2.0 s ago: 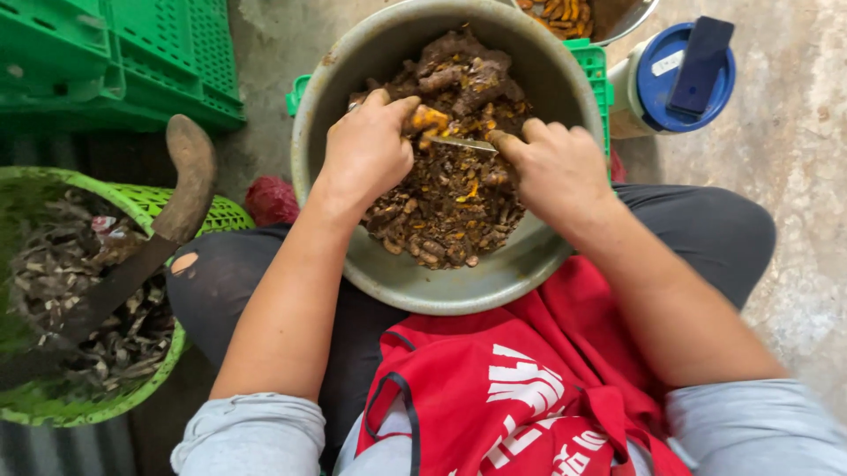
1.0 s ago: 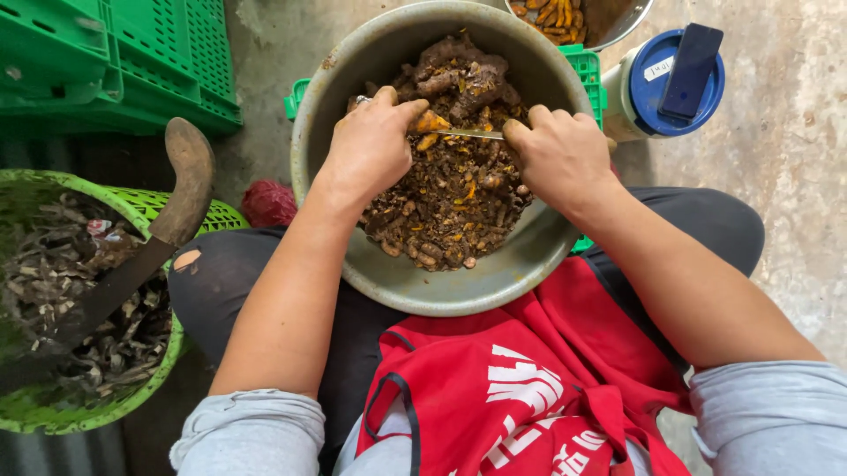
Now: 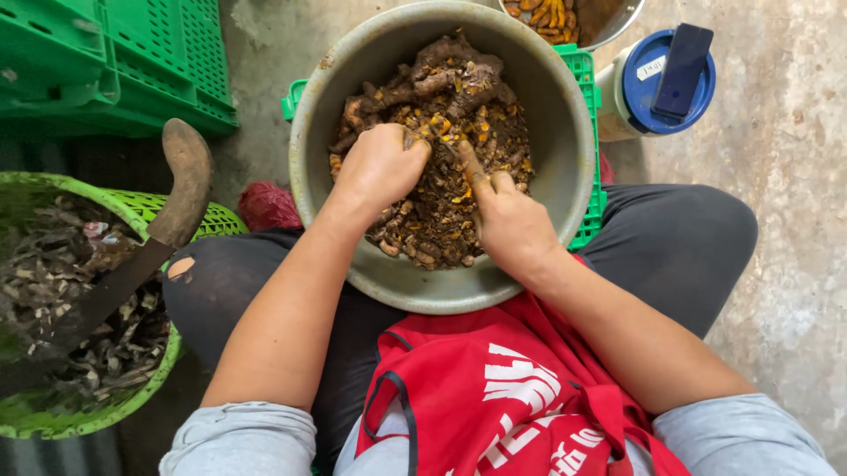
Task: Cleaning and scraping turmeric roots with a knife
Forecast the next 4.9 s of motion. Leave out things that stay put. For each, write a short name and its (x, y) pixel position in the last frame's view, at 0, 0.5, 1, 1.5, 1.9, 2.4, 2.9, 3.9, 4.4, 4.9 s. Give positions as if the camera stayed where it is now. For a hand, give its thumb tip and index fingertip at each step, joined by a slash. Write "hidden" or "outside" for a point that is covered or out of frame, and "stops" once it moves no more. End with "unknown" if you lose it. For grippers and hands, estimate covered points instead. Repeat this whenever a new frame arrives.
right hand: (478, 204)/(471, 169) (477, 186)/(464, 150) (486, 188)/(466, 130) (482, 184)/(464, 132) (482, 184)/(465, 136) (486, 183)/(464, 135) (485, 181)/(464, 138) (484, 182)/(464, 148) (486, 187)/(467, 151) (483, 183)/(461, 143)

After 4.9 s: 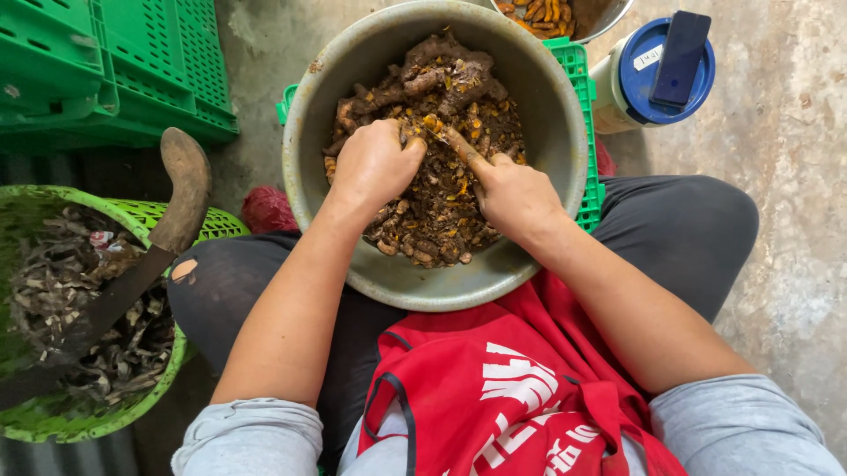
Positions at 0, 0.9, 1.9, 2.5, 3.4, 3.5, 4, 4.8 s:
small paring knife: (445, 138) (442, 165) (441, 157) (448, 150) (441, 152) (440, 168) (425, 178) (422, 186)
forked turmeric root: (420, 130) (416, 131) (416, 136) (412, 141) (413, 146) (415, 144) stops
left hand: (411, 140)/(401, 153) (402, 152)/(393, 130) (399, 165)/(390, 135) (432, 176)/(406, 134) (350, 120)/(401, 136) (353, 121)/(401, 134) (352, 116)/(402, 132) (367, 113)/(413, 127)
right hand: (477, 179)/(454, 139) (461, 190)/(440, 159) (462, 193)/(444, 144) (470, 186)/(454, 145) (465, 191)/(447, 144) (463, 203)/(433, 157) (453, 219)/(428, 174) (453, 219)/(431, 183)

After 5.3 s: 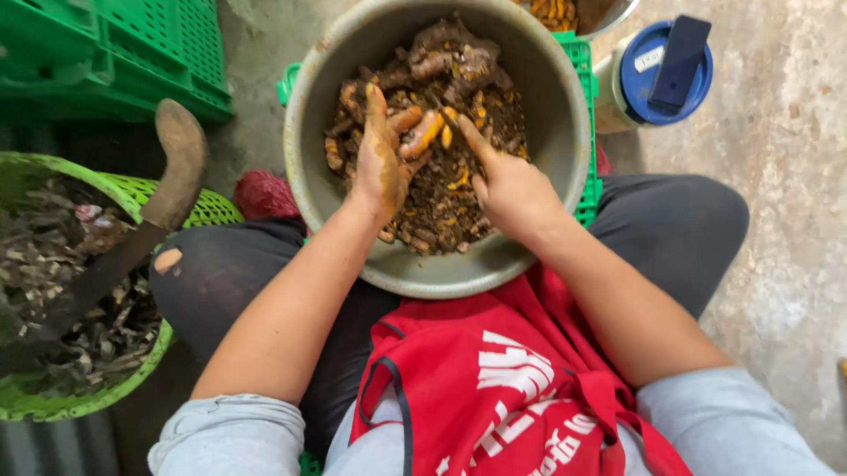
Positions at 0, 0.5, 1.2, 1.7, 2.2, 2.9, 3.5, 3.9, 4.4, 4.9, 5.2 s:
small paring knife: (457, 127) (452, 144) (468, 133) (432, 176) (445, 165) (482, 106) (451, 98) (461, 110) (435, 147) (450, 137) (437, 149)
forked turmeric root: (423, 134) (425, 131) (433, 140) (436, 135) (434, 132) (431, 109) (426, 124) (422, 128) (426, 112) stops
left hand: (366, 96)/(419, 110) (373, 99)/(399, 102) (389, 104)/(402, 103) (370, 98)/(390, 102) (371, 92)/(395, 93) (429, 114)/(428, 118) (419, 107)/(415, 139) (372, 81)/(420, 133) (390, 81)/(430, 122) (382, 83)/(421, 94) (395, 83)/(416, 103)
right hand: (479, 178)/(460, 117) (464, 190)/(452, 143) (483, 184)/(467, 135) (463, 221)/(439, 172) (471, 199)/(449, 152) (496, 155)/(489, 102) (469, 141)/(461, 88) (477, 154)/(459, 93) (462, 197)/(430, 136) (480, 186)/(452, 123) (481, 203)/(438, 140)

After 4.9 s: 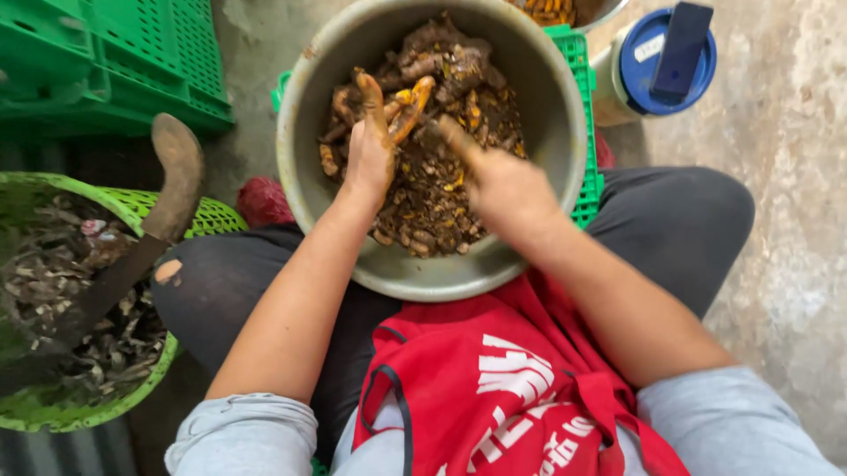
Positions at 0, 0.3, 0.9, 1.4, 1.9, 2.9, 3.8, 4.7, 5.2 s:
small paring knife: (441, 135) (427, 148) (426, 156) (436, 130) (428, 147) (416, 152) (439, 120) (450, 118) (440, 128)
left hand: (365, 85)/(410, 92) (377, 84)/(406, 101) (382, 86)/(423, 100) (387, 81)/(410, 104) (401, 94)/(409, 149) (349, 74)/(413, 108) (417, 126)/(408, 114) (420, 136)/(403, 102) (406, 126)/(396, 109)
right hand: (473, 184)/(442, 121) (475, 201)/(428, 138) (463, 197)/(424, 138) (473, 169)/(447, 128) (470, 194)/(428, 135) (456, 196)/(419, 139) (475, 163)/(451, 122) (478, 156)/(460, 115) (467, 153)/(453, 103)

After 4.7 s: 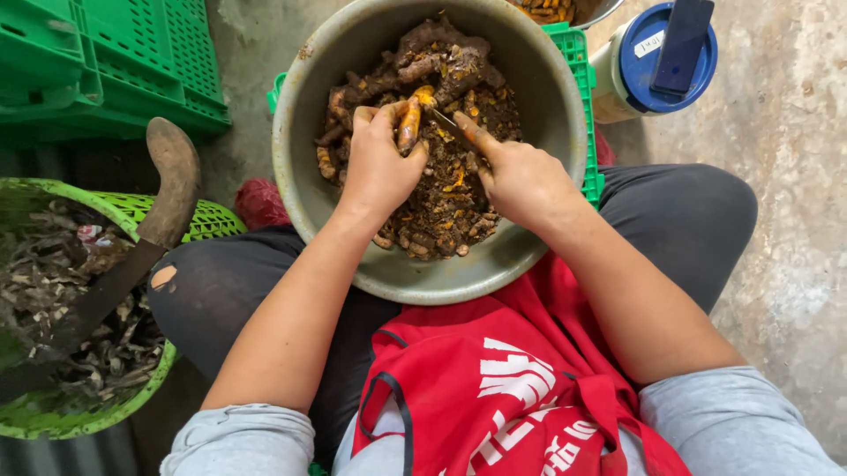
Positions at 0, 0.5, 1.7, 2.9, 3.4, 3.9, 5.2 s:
small paring knife: (450, 123) (440, 132) (434, 109) (441, 140) (754, 100) (754, 198) (470, 77)
forked turmeric root: (412, 119) (410, 111) (416, 114) (418, 106) (400, 114) (405, 113) (396, 91)
left hand: (420, 141)/(403, 107) (406, 131)/(396, 114) (420, 144)/(409, 124) (415, 153)/(411, 125) (394, 144)/(373, 131) (396, 148)/(385, 134) (374, 72)/(407, 110)
right hand: (479, 161)/(461, 120) (468, 158)/(453, 107) (462, 161)/(447, 104) (457, 164)/(463, 161) (542, 171)/outside (522, 329)/(520, 328) (471, 116)/(465, 67)

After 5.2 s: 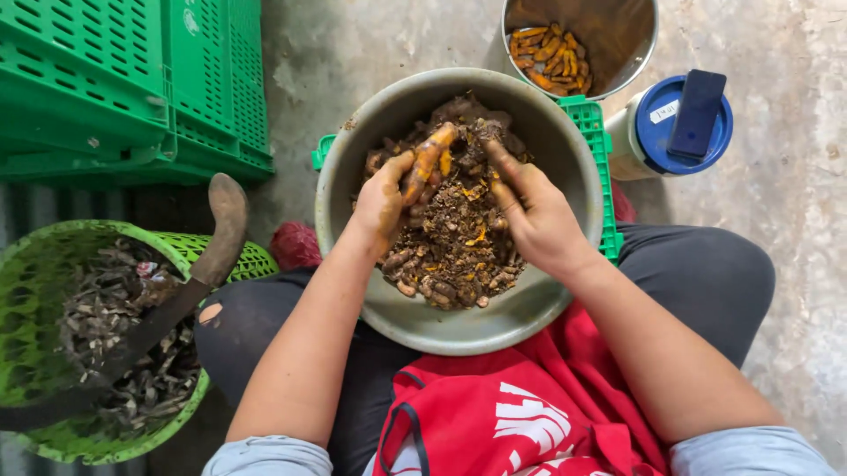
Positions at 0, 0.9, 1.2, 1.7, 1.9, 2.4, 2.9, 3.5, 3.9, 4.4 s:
small paring knife: (495, 152) (466, 170) (472, 164) (459, 196) (475, 159) (444, 188) (470, 159) (468, 157) (505, 143) (490, 164)
forked turmeric root: (427, 159) (443, 160) (445, 160) (438, 174) (442, 178) (438, 176) (443, 180) (446, 179) (449, 196) (453, 171)
left hand: (409, 143)/(437, 175) (435, 163)/(442, 185) (443, 169)/(429, 196) (430, 203)/(418, 192) (434, 207)/(418, 194) (422, 202)/(407, 200) (427, 198)/(413, 197) (423, 203)/(413, 194) (438, 220)/(430, 201) (443, 169)/(436, 158)
right hand: (495, 184)/(491, 143) (485, 204)/(472, 166) (482, 195)/(470, 162) (476, 213)/(458, 195) (488, 194)/(479, 161) (469, 227)/(457, 197) (485, 198)/(474, 163) (482, 200)/(469, 165) (511, 167)/(508, 141) (482, 190)/(479, 184)

